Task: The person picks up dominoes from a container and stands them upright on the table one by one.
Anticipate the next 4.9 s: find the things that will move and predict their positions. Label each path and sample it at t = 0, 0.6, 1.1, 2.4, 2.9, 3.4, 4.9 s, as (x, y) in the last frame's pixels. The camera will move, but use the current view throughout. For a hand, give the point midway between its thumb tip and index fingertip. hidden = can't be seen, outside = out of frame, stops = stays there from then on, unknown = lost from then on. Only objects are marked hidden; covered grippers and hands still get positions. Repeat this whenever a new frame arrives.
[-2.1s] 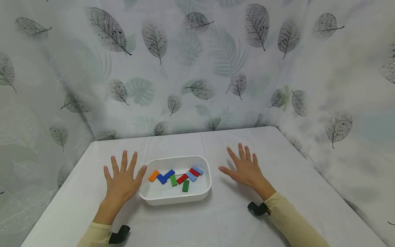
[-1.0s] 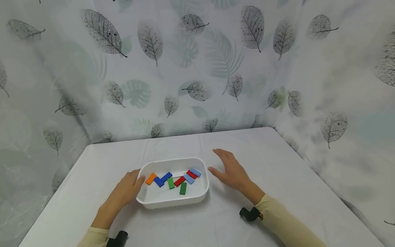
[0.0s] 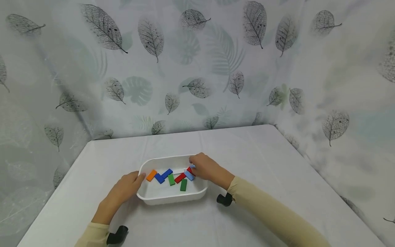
light blue domino: (193, 167) hidden hidden (184, 165) (185, 160) (189, 156) (209, 154)
right hand: (192, 168) (192, 169) (191, 173) (184, 167) (185, 162) (190, 156) (210, 152)

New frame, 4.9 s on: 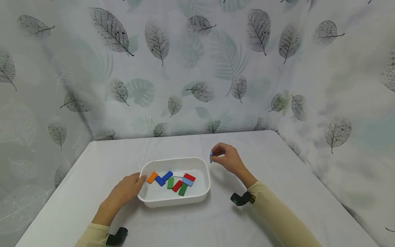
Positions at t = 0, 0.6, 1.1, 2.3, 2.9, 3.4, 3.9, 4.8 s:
light blue domino: (211, 157) (213, 160) (214, 162) (215, 164) (215, 165) hidden hidden (215, 165)
right hand: (213, 155) (215, 158) (215, 161) (217, 164) (216, 162) (211, 156) (194, 159) (185, 171)

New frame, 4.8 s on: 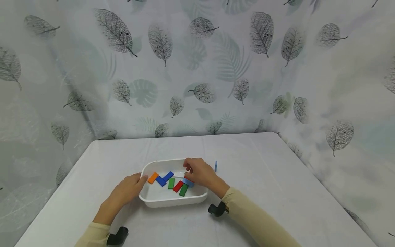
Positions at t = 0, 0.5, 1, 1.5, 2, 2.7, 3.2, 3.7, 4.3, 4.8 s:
red domino: (188, 176) (187, 176) (187, 176) (187, 176) (186, 176) (187, 175) (186, 173) (185, 168) (188, 164) (192, 160)
right hand: (186, 172) (187, 174) (188, 176) (188, 177) (190, 177) (188, 177) (186, 176) (185, 170) (188, 166) (192, 162)

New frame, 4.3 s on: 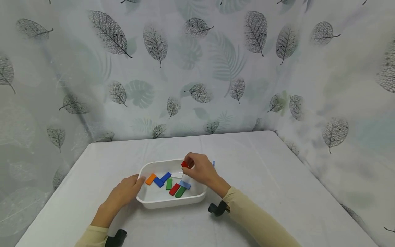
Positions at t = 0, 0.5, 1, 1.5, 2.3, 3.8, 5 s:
red domino: (185, 165) (189, 160) (193, 157) (202, 154) (213, 154) (221, 160) (220, 165)
right hand: (185, 166) (189, 163) (195, 159) (202, 156) (214, 156) (222, 160) (221, 164)

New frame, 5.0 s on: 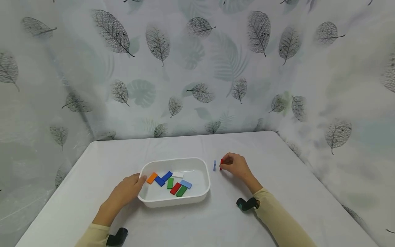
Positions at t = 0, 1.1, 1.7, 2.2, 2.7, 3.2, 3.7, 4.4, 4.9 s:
right hand: (223, 164) (210, 159) (188, 169) (182, 174) (182, 179) stops

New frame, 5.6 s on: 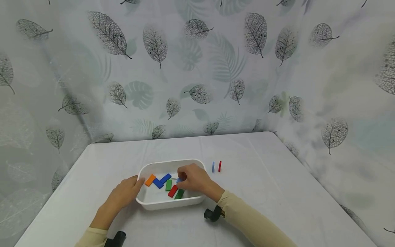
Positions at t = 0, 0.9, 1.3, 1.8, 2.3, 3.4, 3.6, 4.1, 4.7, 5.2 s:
light blue domino: (179, 180) (180, 178) (184, 174) (190, 167) (199, 160) (215, 155) (217, 154) (222, 154) (225, 156) (226, 160)
right hand: (180, 183) (181, 178) (184, 173) (191, 166) (200, 158) (216, 153) (218, 152) (224, 152) (226, 155) (227, 159)

